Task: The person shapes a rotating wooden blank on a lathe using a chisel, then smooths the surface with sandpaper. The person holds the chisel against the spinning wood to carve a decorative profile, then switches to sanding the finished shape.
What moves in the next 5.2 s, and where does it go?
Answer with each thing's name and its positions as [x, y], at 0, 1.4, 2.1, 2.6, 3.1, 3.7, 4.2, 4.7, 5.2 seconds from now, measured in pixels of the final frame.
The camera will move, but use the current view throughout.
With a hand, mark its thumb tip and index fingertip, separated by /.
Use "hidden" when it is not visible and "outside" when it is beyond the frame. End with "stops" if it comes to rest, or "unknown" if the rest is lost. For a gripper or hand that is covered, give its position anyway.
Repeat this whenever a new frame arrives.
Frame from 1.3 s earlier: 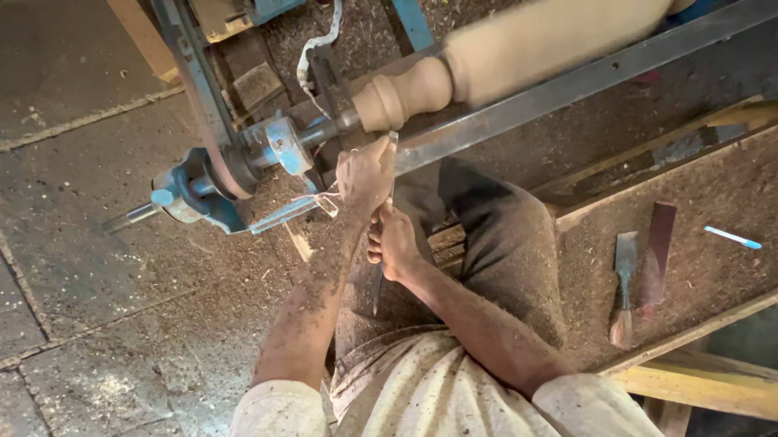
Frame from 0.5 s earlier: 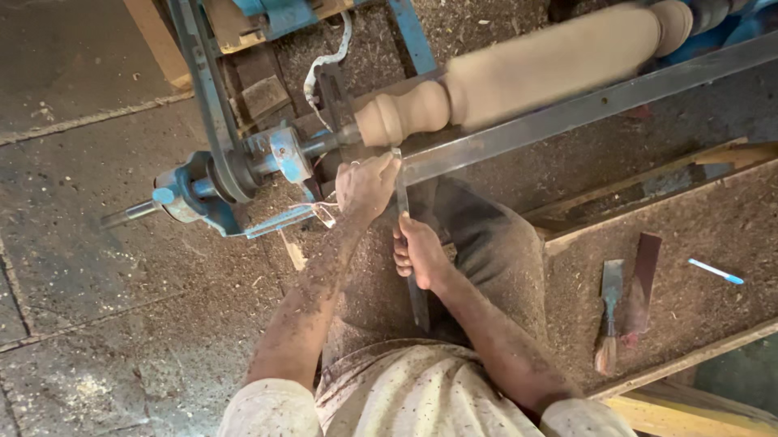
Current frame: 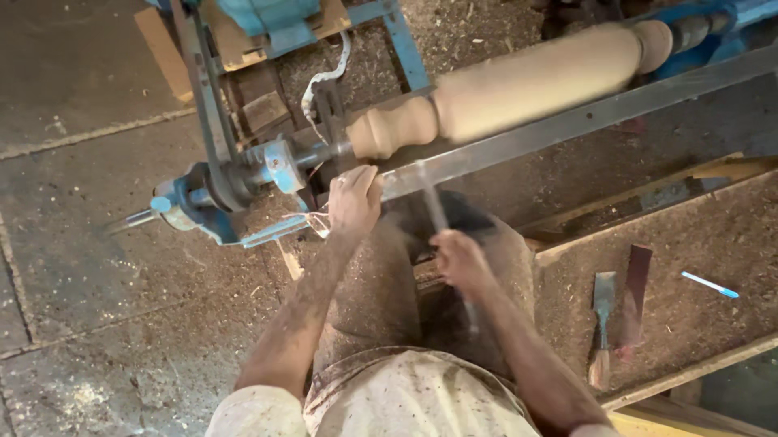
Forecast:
flat steel chisel with angled tip: [446, 246] [455, 263] [420, 243] [399, 249] [376, 253] [377, 255] [374, 256] [376, 255] [403, 257]
left hand: [380, 181]/[377, 168] [400, 243]/[417, 218] [406, 217]/[409, 190] [402, 208]/[401, 193] [395, 197]/[392, 194] [399, 205]/[397, 197] [400, 201]/[395, 195] [396, 202]/[395, 192] [399, 209]/[398, 191]
right hand: [439, 242]/[433, 244] [446, 262]/[443, 263] [411, 238]/[413, 215] [389, 249]/[397, 223] [364, 246]/[377, 221] [383, 240]/[371, 253] [379, 237]/[369, 250] [381, 236]/[372, 249] [400, 235]/[389, 245]

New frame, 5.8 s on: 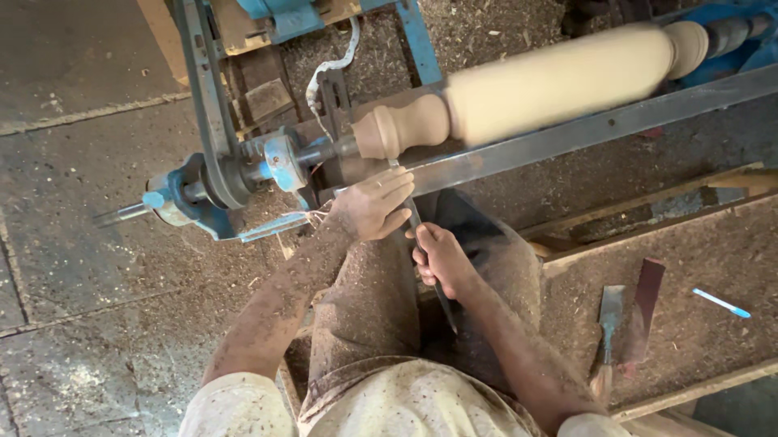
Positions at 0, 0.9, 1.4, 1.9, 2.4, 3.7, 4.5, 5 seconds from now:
flat steel chisel with angled tip: [424, 246] [444, 225] [457, 230] [455, 218] [440, 230] [571, 321] stops
long steel chisel with rounded tip: hidden hidden hidden hidden hidden [515, 326] [493, 252] [436, 225]
left hand: [405, 213]/[410, 183] [405, 216]/[416, 177] [403, 225]/[428, 190] [405, 220]/[420, 180] [409, 215]/[413, 181] [370, 132]/[355, 115] [461, 201]/[461, 166] [405, 198]/[423, 171]
right hand: [419, 227]/[409, 238] [440, 212]/[434, 228] [448, 219]/[450, 222] [443, 217]/[437, 199] [430, 226]/[433, 205] [530, 355]/[532, 344] [496, 283]/[495, 275] [444, 249]/[440, 225]

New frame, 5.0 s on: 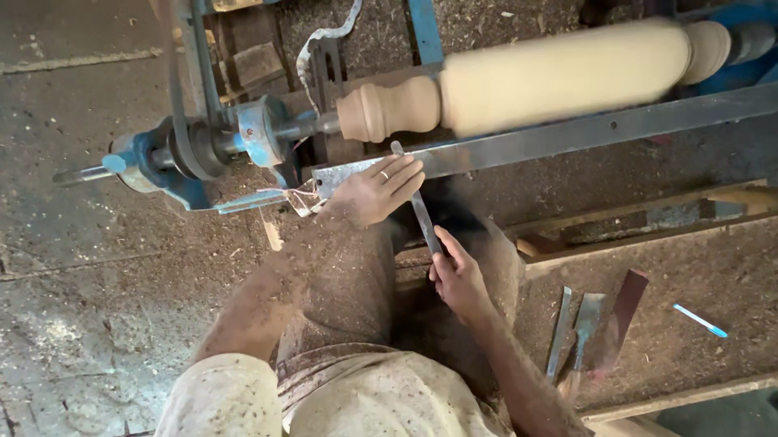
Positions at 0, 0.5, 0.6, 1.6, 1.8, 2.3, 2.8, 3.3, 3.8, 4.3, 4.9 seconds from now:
long steel chisel with rounded tip: [428, 231] [425, 230] [427, 230] [428, 224] [428, 221] [428, 223] [423, 225] [435, 222] [433, 221] [420, 223] [410, 229]
left hand: [398, 200]/[419, 174] [397, 199]/[420, 172] [400, 197]/[422, 172] [402, 185]/[417, 161] [404, 181]/[417, 158] [404, 180]/[416, 156] [405, 177]/[417, 154] [404, 186]/[419, 163] [404, 182]/[417, 160] stops
right hand: [434, 256]/[433, 230] [437, 251]/[420, 246] [442, 243]/[423, 249] [431, 246]/[431, 219] [430, 245]/[430, 216] [429, 243]/[427, 216] [421, 241]/[424, 216] [439, 244]/[436, 218] [435, 241]/[434, 214] [418, 241]/[421, 217] [403, 244]/[407, 221]

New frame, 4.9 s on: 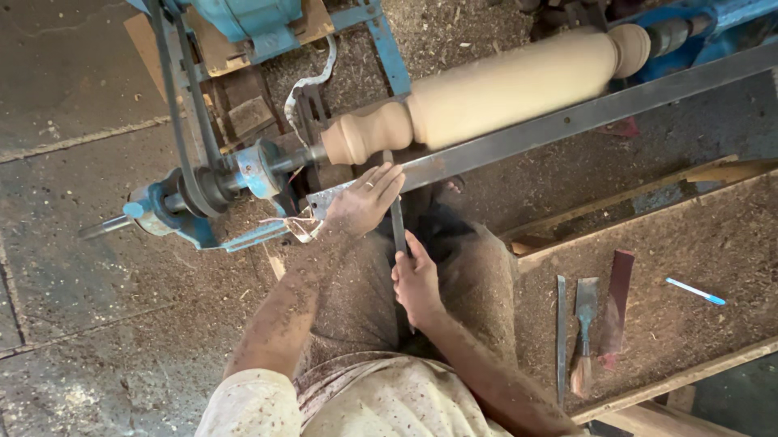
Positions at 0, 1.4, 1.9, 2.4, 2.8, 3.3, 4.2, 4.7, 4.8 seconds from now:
long steel chisel with rounded tip: [400, 240] [430, 230] [438, 226] [440, 224] [429, 229] [418, 231] [431, 223] [439, 216] [443, 215]
left hand: [389, 196]/[399, 174] [405, 196]/[414, 175] [405, 192]/[410, 172] [404, 190]/[407, 170] [402, 196]/[408, 175] [393, 201]/[404, 178] [398, 194]/[401, 171] stops
right hand: [396, 255]/[398, 235] [434, 249]/[431, 227] [440, 242]/[436, 217] [445, 238]/[439, 214] [439, 250]/[437, 225] [420, 250]/[421, 226] [437, 239]/[432, 215] [446, 229]/[439, 205] [448, 229]/[444, 204]

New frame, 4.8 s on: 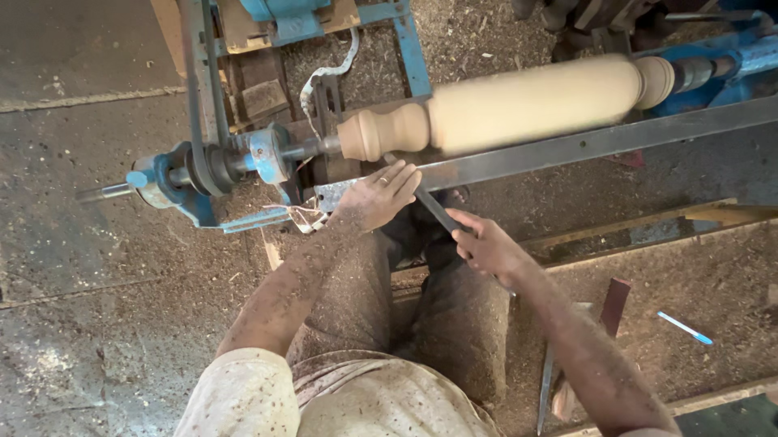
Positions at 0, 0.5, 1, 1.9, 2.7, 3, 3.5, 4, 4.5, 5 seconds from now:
long steel chisel with rounded tip: [450, 223] [452, 224] [388, 251] [389, 249] [385, 251] [386, 250] [389, 248] [391, 243] [393, 242] [387, 248]
left hand: [413, 197]/[415, 171] [411, 200]/[414, 174] [369, 209]/[380, 190] [370, 205]/[379, 183] stops
right hand: [453, 238]/[452, 213] [458, 237]/[453, 213] [386, 273]/[393, 246] [388, 268]/[394, 243] [382, 273]/[390, 248] [383, 269]/[392, 244] [386, 266]/[392, 240] [390, 262]/[394, 237] [392, 261]/[395, 235] [387, 269]/[394, 243]

